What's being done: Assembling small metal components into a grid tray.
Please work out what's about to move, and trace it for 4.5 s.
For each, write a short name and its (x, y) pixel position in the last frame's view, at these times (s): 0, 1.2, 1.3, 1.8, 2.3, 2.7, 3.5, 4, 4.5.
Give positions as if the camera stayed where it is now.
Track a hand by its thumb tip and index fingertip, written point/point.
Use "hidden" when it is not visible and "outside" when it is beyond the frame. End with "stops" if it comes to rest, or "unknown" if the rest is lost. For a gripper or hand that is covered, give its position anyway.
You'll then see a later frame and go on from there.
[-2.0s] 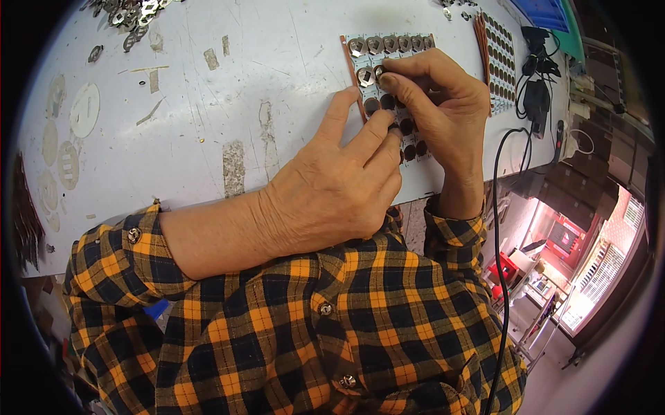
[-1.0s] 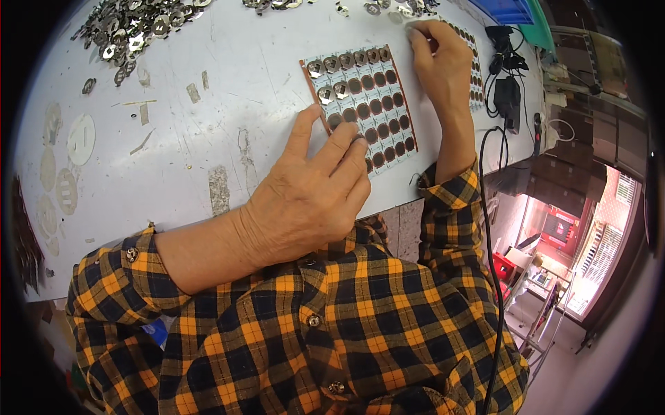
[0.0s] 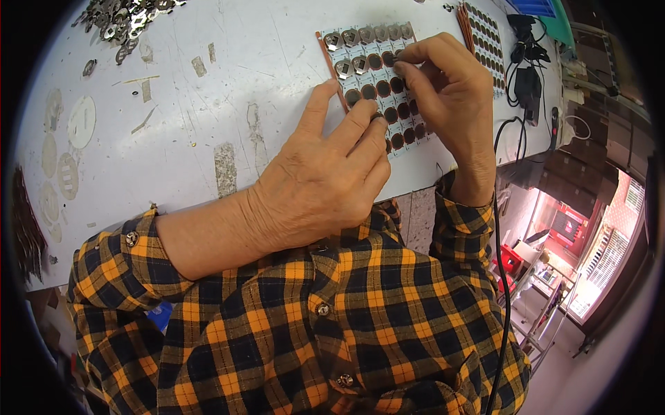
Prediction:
round metal clip: (398, 59) (374, 61) (377, 62) (371, 61) stops
round metal clip: hidden hidden hidden hidden (427, 31) (389, 58) stops
round metal clip: hidden hidden hidden hidden hidden hidden hidden (445, 15) (399, 54)
right hand: (406, 62)/(404, 50) (381, 66)/(382, 48) (382, 67)/(381, 51) (408, 40)/(402, 23) (428, 34)/(430, 30) (394, 59)/(391, 45) (399, 52)/(392, 42) (449, 17)/(447, 8) (409, 46)/(395, 43)

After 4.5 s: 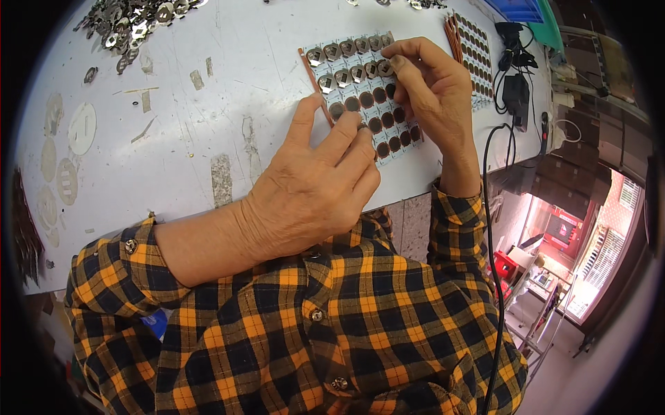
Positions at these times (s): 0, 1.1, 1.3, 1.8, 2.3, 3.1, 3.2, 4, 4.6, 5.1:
light blue circuit board with round pads: (369, 98) (368, 99) (368, 99) (366, 100) (348, 98) stops
round metal clip: (386, 66) (384, 67) (386, 68) (383, 69) (363, 63) stops
round metal clip: hidden hidden hidden hidden outside (378, 55) (378, 55) (375, 59) (384, 60) (372, 59)
left hand: (354, 174)/(354, 160) (354, 172)/(354, 160) (354, 171)/(353, 161) (350, 178)/(350, 165) (339, 171)/(338, 167) (348, 182)/(359, 133) stops
right hand: (395, 58)/(382, 55) (391, 65)/(392, 56) (390, 69)/(390, 59) (389, 74)/(384, 63) (393, 2)/outside (384, 55)/(380, 44) (383, 55)/(379, 45) (381, 65)/(379, 52) (390, 64)/(391, 49) (383, 62)/(381, 51)

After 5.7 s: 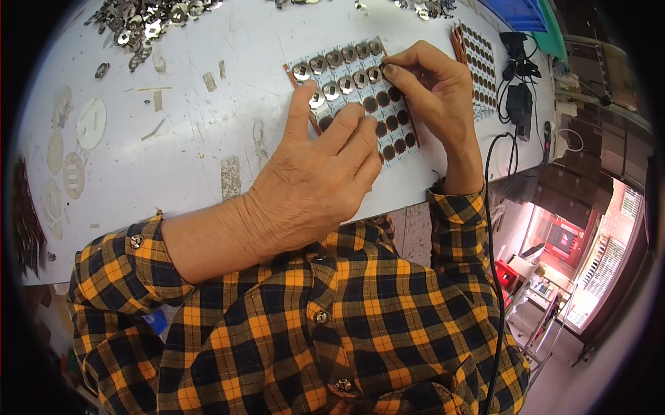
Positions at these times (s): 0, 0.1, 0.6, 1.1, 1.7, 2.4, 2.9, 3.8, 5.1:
light blue circuit board with round pads: (357, 105) (358, 103) (358, 91) (359, 93) (361, 94) (366, 99) (370, 96) (298, 119) (299, 104)
round metal clip: hidden hidden hidden (393, 81) (322, 115) (327, 114) (266, 131) stops
small bunch of metal clips: hidden hidden hidden hidden hidden hidden hidden outside (384, 67)
left hand: (353, 183)/(364, 147) (356, 180)/(364, 147) (363, 179)/(363, 134) (315, 84)/(342, 44) (304, 89)/(315, 47) (317, 91)/(328, 52) (312, 90)/(340, 59) (277, 105)/(273, 79) (277, 81)/(270, 49)
right hand: (392, 70)/(387, 61) (392, 56)/(386, 46) (393, 20)/(390, 11) (402, 75)/(397, 56) (345, 108)/(336, 98) (344, 111)/(339, 103) (343, 112)/(338, 103) outside (401, 80)/(397, 71)

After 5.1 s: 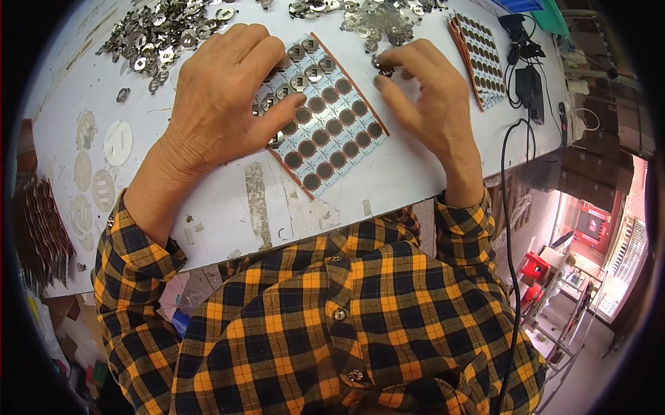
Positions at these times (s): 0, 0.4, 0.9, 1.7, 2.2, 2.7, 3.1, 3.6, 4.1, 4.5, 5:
light blue circuit board with round pads: (309, 110) (310, 110) (308, 107) (311, 113) (311, 113) (311, 111) (331, 105) (334, 108) (340, 110) (340, 113) (333, 112)
small bunch of metal clips: (383, 65) (387, 73) (390, 78) hidden hidden hidden hidden hidden hidden hidden hidden
round metal clip: hidden hidden (381, 102) (363, 110) (295, 105) (307, 109) (315, 112) (312, 120) stops
left hand: (284, 91)/(273, 63) (285, 91)/(277, 60) (276, 90)/(276, 57) (321, 119)/(329, 105) (283, 116)/(272, 119) (249, 98)/(280, 58) (270, 119)/(287, 56) (283, 121)/(303, 58) (286, 124)/(307, 74) (286, 127)/(306, 76) (279, 149)/(310, 95)
right hand: (402, 76)/(396, 67) (409, 81)/(404, 72) (403, 108)/(393, 96) (383, 101)/(364, 87) (314, 124)/(305, 103) (325, 108)/(319, 90) (319, 116)/(313, 103) (319, 122)/(317, 108) (327, 124)/(318, 116) (327, 129)/(311, 118) (404, 87)/(395, 70)

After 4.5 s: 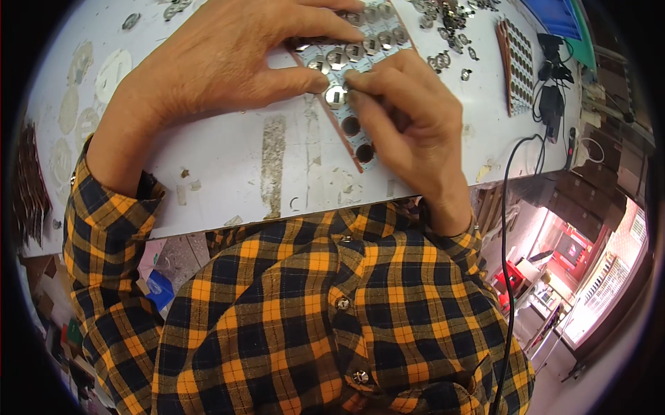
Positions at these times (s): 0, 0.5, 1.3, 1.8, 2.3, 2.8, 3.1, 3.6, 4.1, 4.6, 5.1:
round metal clip: (433, 64) (438, 65) (399, 78) (402, 84) (375, 80) (366, 81) (369, 81) (365, 86) (368, 84) stops
left hand: (323, 82)/(357, 33) (317, 103)/(372, 50) (320, 85)/(361, 35) (326, 79)/(357, 30) (325, 77)/(355, 30) (321, 80)/(354, 34) (324, 78)/(357, 31) (324, 78)/(354, 31) (321, 72)/(351, 27) (302, 110)/(371, 64) (299, 113)/(371, 61)
right hand: (364, 95)/(352, 79) (448, 73)/(446, 55) (416, 80)/(399, 68) (410, 97)/(399, 72) (389, 80)/(381, 67) (384, 82)/(377, 63) (384, 83)/(380, 67) (376, 91)/(375, 76) (362, 93)/(363, 74) (439, 72)/(441, 59) (454, 72)/(451, 60)

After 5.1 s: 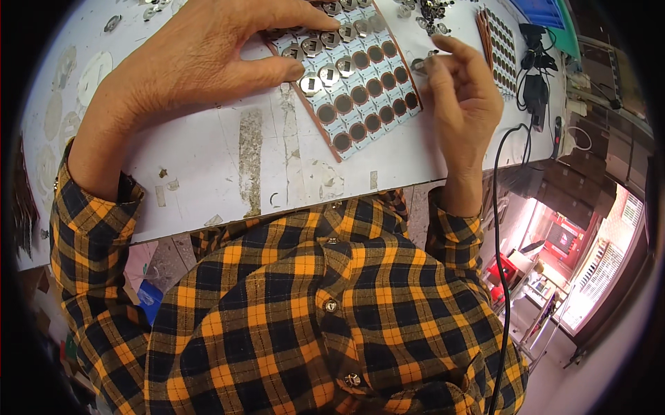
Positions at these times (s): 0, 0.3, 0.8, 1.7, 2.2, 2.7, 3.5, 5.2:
round metal clip: (420, 65) (423, 82) (387, 56) (364, 62) stops
round metal clip: (433, 54) (433, 54) hidden hidden (434, 56) (417, 60) (396, 62) (372, 56)
left hand: (273, 104)/(343, 45) (269, 106)/(340, 45) (292, 103)/(364, 40) (340, 101)/(365, 27) (314, 117)/(340, 39) (318, 113)/(340, 38) (326, 96)/(346, 25) (325, 88)/(349, 21)
right hand: (434, 60)/(430, 49) (440, 86)/(438, 71) (398, 59)/(394, 41) (372, 66)/(370, 54) (426, 69)/(432, 48) (425, 61)/(422, 47) (393, 74)/(394, 56) (376, 61)/(378, 45)

